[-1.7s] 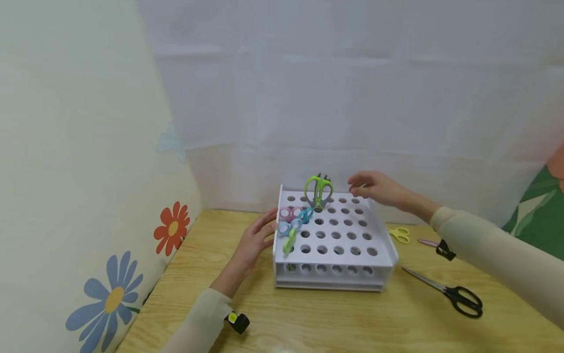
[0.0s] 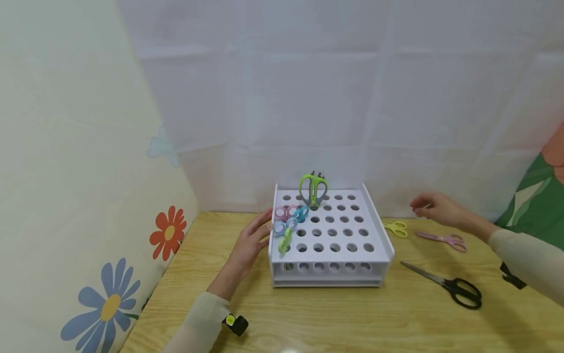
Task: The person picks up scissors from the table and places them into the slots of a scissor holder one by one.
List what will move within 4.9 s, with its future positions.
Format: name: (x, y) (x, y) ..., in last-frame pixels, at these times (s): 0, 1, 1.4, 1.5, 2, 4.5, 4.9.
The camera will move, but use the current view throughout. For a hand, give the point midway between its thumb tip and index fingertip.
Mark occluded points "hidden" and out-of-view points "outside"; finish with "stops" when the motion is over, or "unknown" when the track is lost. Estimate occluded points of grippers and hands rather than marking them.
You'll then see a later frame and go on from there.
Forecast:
small pink scissors: (444, 239) (444, 238) (443, 239) (444, 239) (444, 238) (438, 214) (435, 210)
right hand: (404, 210) (447, 235) (452, 241) (452, 241) (450, 240) (436, 202) (430, 196)

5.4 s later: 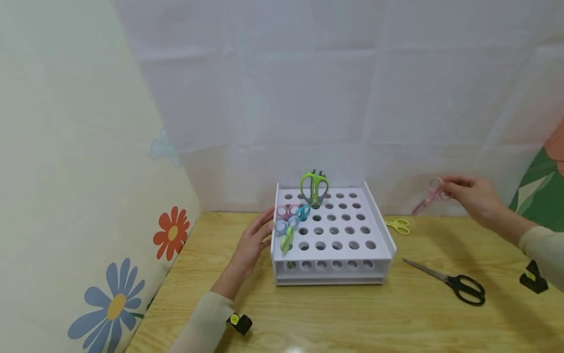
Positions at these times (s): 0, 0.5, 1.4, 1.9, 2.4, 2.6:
small pink scissors: (431, 197) (417, 188) (394, 180) (367, 196) (341, 204) hidden
right hand: (428, 182) (418, 173) (395, 160) (365, 174) (340, 181) unknown

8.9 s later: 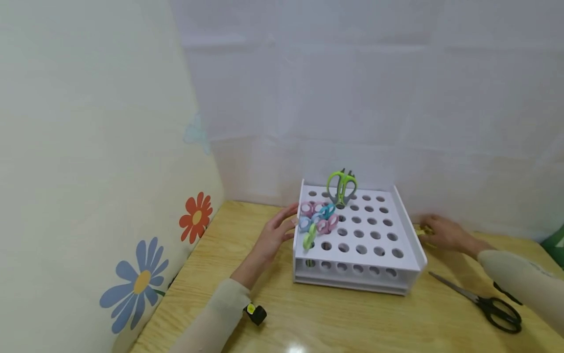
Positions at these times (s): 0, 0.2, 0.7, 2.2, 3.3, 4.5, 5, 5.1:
yellow scissors: (422, 231) (423, 232) (423, 235) (428, 235) (458, 209) (429, 187) (394, 196) hidden
right hand: (410, 233) (411, 235) (417, 241) (422, 236) (454, 204) (424, 172) (389, 180) unknown

